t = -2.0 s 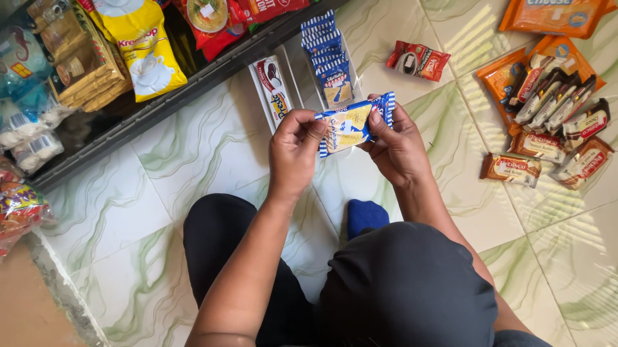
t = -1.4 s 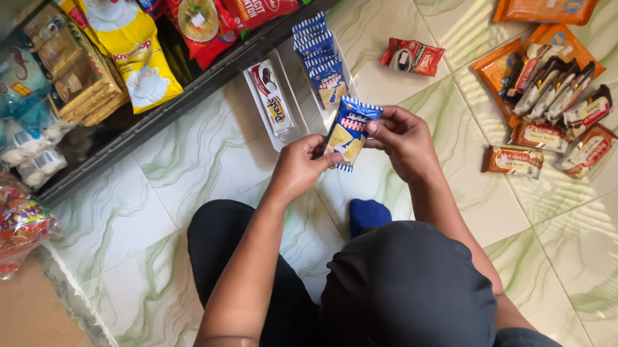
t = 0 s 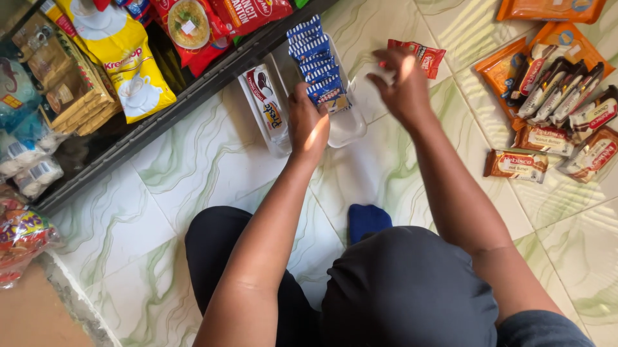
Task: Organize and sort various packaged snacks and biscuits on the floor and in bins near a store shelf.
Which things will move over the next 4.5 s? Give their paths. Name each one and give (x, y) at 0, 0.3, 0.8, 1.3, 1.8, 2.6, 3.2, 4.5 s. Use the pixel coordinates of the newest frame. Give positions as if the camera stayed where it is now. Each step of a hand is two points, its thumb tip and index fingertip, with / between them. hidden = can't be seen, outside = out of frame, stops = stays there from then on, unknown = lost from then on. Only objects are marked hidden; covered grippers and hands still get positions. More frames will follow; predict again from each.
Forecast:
red Great Taste coffee sachet: (421, 59) (404, 56) (387, 93) (366, 163) (321, 169) (268, 184) (258, 216) (261, 210)
left hand: (326, 104)/(308, 84) (324, 108)/(303, 83) (351, 111)/(301, 77) (347, 173)/(329, 118) (309, 160)/(310, 142) (280, 193)/(258, 152) (278, 210)/(267, 204) (296, 200)/(281, 194)
right hand: (367, 78)/(376, 53) (402, 83)/(411, 34) (384, 111)/(390, 70) (371, 166)/(366, 119) (360, 170)/(342, 132) (334, 162)/(331, 161) (320, 187)/(317, 181) (315, 182)/(301, 181)

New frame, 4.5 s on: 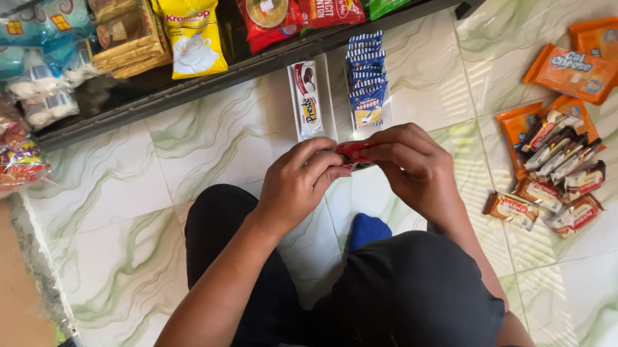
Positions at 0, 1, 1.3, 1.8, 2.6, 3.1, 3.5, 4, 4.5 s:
red Great Taste coffee sachet: (354, 155) (348, 137) (345, 137) (351, 132) (352, 134) (361, 124) (363, 133) (390, 127) (486, 48)
left hand: (347, 173)/(337, 162) (342, 146)/(337, 132) (345, 149)/(335, 135) (349, 145)/(339, 130) (338, 132)/(337, 124) (359, 137)/(352, 127) (353, 121)/(348, 125) (392, 109)/(386, 102) (471, 65)/(463, 33)
right hand: (373, 159)/(368, 151) (362, 157)/(368, 135) (362, 157)/(369, 133) (363, 156)/(368, 134) (357, 160)/(370, 135) (363, 147)/(374, 120) (380, 137)/(377, 131) (409, 129)/(421, 99) (492, 68)/(497, 37)

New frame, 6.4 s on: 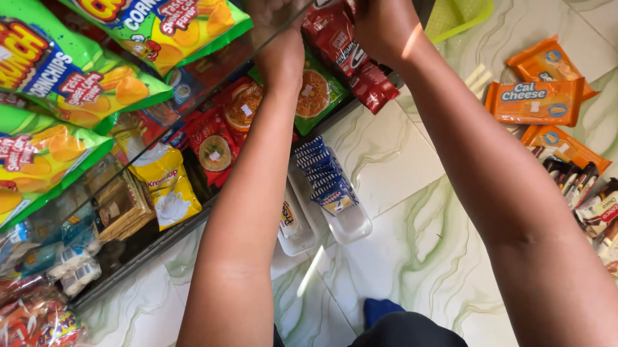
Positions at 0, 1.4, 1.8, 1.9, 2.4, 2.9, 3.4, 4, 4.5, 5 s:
red Great Taste coffee sachet: hidden hidden (321, 19) (322, 19) (317, 25) (345, 75) stops
red Great Taste coffee sachet: (346, 53) (346, 53) (346, 53) (346, 53) (346, 53) (346, 53) (381, 138) (353, 166) (356, 168) (353, 122)
left hand: (303, 1)/outside (298, 10)/(298, 6) (303, 23)/(293, 8) (309, 26)/(300, 9) (317, 40)/(305, 26) (308, 71)/(286, 54) (366, 143)/(347, 131) (337, 145)/(341, 142) (338, 150)/(342, 144) (348, 135)/(341, 118)
right hand: (355, 7)/(349, 3) (348, 24)/(334, 12) (361, 37)/(342, 13) (360, 38)/(341, 12) (352, 52)/(330, 35) (369, 67)/(364, 59) (374, 157)/(389, 130) (380, 185)/(385, 174) (384, 189)/(389, 181) (385, 151)/(387, 140)

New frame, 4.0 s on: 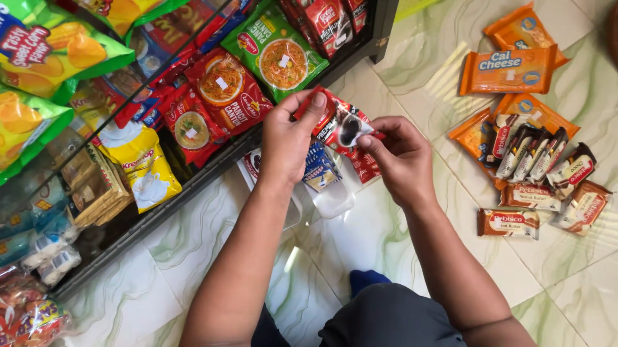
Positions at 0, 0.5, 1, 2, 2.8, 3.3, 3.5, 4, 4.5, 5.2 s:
red Great Taste coffee sachet: (338, 122) (341, 124) (338, 74) (339, 1) (346, 14) (336, 36) stops
red Great Taste coffee sachet: (365, 166) (365, 166) (365, 166) (365, 166) (365, 166) (367, 162) (376, 149) (296, 190) (269, 212) (262, 226)
left hand: (321, 96)/(325, 95) (322, 99)/(327, 94) (332, 83)/(326, 67) outside outside outside/(299, 2) (337, 98)/(323, 91) (283, 164)/(288, 161) (252, 191)/(256, 185) (241, 198)/(244, 196)
right hand: (364, 139)/(370, 129) (369, 143)/(375, 135) (370, 102)/(373, 91) outside (373, 9)/outside (365, 191)/(376, 150) (374, 175)/(395, 134) (313, 210)/(324, 182) (309, 224)/(311, 208) (300, 236)/(301, 234)

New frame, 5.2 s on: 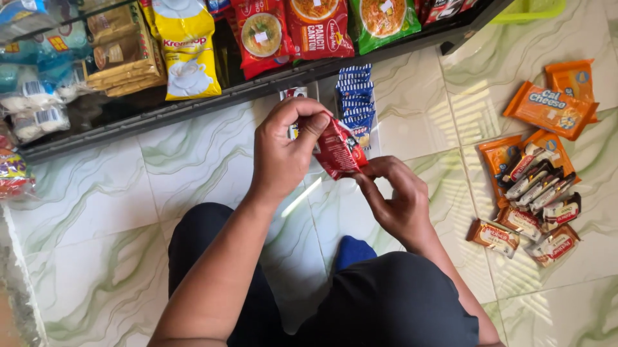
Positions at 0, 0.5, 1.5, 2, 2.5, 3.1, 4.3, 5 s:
red Great Taste coffee sachet: (340, 148) (343, 155) (329, 138) (336, 154) (298, 115) (323, 140) (348, 154) (347, 166)
left hand: (322, 112)/(322, 112) (331, 128)/(336, 125) (314, 113)/(316, 110) (330, 129)/(330, 126) (264, 85)/(267, 82) (298, 109)/(299, 104) (337, 170)/(339, 139) (344, 185)/(342, 169)
right hand: (359, 176)/(367, 173) (338, 174)/(355, 154) (340, 163)/(347, 143) (330, 171)/(339, 157) (326, 183)/(334, 178) (343, 164)/(355, 162) (364, 167)/(371, 154) (356, 179)/(366, 163)

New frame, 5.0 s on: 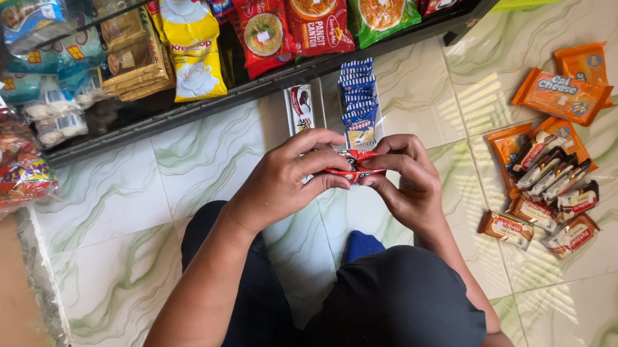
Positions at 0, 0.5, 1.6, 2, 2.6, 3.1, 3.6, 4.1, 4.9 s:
red Great Taste coffee sachet: (350, 166) (354, 134) (341, 139) (345, 143) (349, 146) (347, 153) (346, 153) (333, 138) (331, 137)
left hand: (347, 185)/(344, 169) (340, 155)/(333, 145) (339, 152)/(331, 138) (336, 147)/(332, 144) (340, 148)/(333, 129) (342, 141)/(330, 141) (337, 137)/(330, 137) (328, 117)/(331, 122) (319, 112)/(312, 99)
right hand: (361, 179)/(370, 163) (376, 145)/(378, 129) (350, 164)/(357, 131) (358, 155)/(359, 133) (360, 156)/(363, 134) (362, 148)/(359, 143) (361, 143)/(361, 134) (355, 157)/(361, 123) (365, 152)/(364, 136)

